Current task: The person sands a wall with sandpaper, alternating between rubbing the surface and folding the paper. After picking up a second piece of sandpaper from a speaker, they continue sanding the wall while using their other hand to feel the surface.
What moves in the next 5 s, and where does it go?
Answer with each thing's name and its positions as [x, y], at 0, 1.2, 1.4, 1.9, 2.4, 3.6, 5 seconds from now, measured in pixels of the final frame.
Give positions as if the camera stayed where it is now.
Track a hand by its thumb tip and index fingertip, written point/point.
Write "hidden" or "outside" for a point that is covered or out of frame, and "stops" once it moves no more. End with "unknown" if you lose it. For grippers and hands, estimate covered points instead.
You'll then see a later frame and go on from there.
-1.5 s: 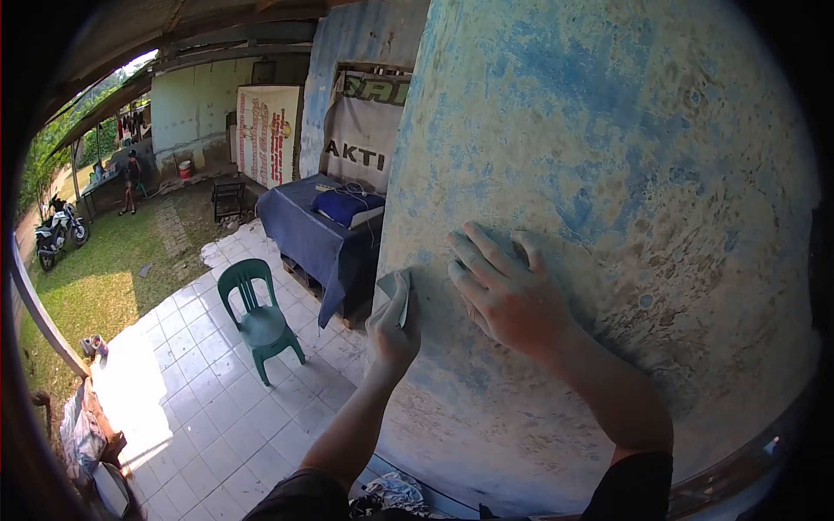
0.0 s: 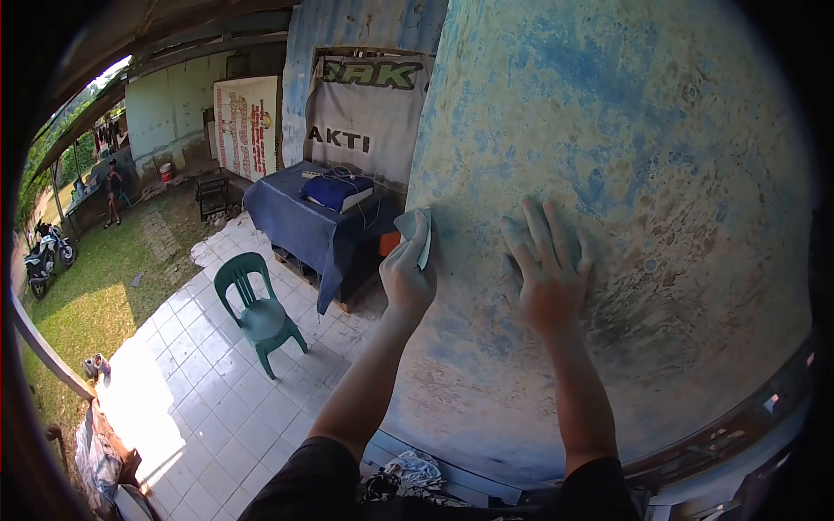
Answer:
blue-green sandpaper sheet: [416, 234] [423, 230] [425, 237] [424, 250] [419, 261] [418, 255] [432, 276]
left hand: [421, 248]/[419, 211] [418, 247]/[428, 209] [417, 253]/[427, 215] [416, 264]/[423, 226] [414, 270]/[420, 234] [412, 268]/[418, 231] [422, 286]/[431, 254]

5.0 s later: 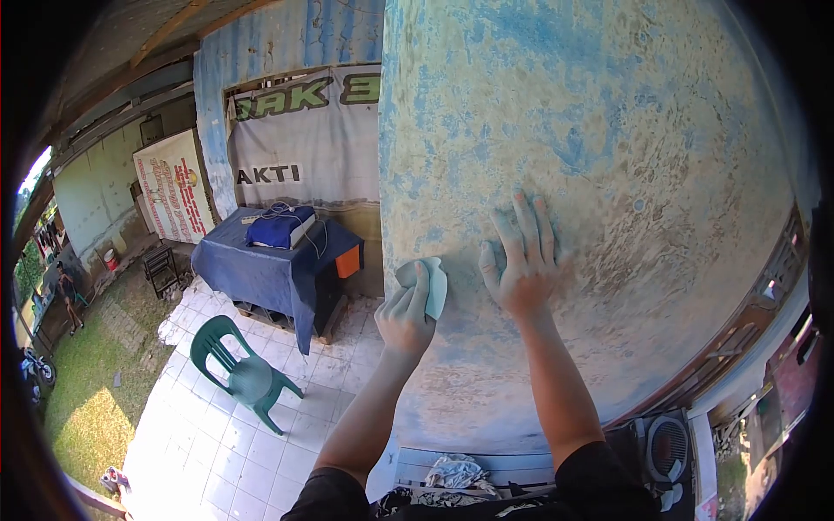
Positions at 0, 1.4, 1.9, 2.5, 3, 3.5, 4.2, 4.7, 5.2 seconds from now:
blue-green sandpaper sheet: [425, 283] [413, 255] [423, 252] [443, 276] [424, 294] [439, 314] [463, 318] [460, 203] [441, 250]
left hand: [417, 297]/[418, 260] [416, 274]/[409, 233] [422, 273]/[420, 230] [435, 287]/[437, 248] [427, 313]/[424, 283] [433, 317]/[438, 310] [453, 307]/[438, 275] [420, 266]/[384, 236] [416, 278]/[402, 247]
right hand: [492, 241]/[495, 212] [495, 243]/[496, 214] [494, 241]/[498, 215] [490, 244]/[496, 216] [494, 244]/[497, 216] [461, 318]/[459, 300] [468, 315]/[450, 309] [462, 217]/[448, 188] [444, 256]/[434, 232]

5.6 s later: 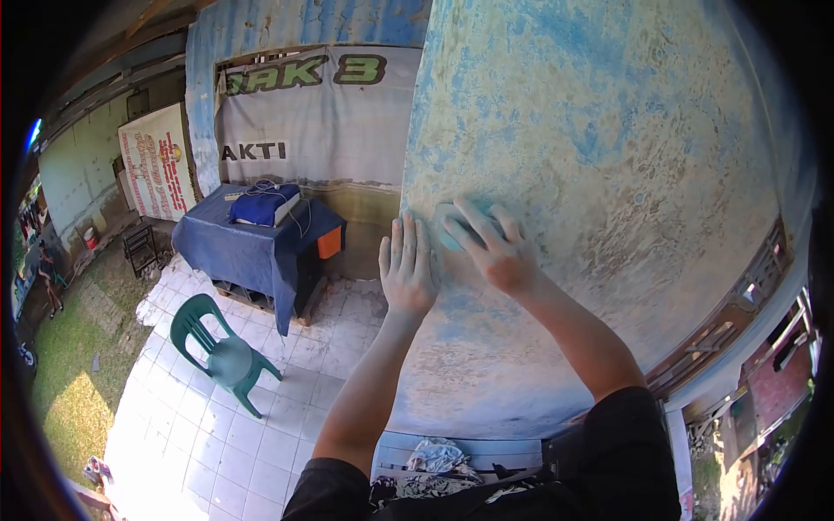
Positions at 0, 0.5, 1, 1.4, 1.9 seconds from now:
blue-green sandpaper sheet: [467, 225] [482, 199] [471, 234] [504, 190] [464, 232]
left hand: [429, 251]/[415, 221] [452, 279]/[417, 226] stops
right hand: [464, 243]/[446, 225] [475, 215]/[462, 189] [472, 248]/[458, 226] [483, 215]/[469, 189] [466, 235]/[454, 211]

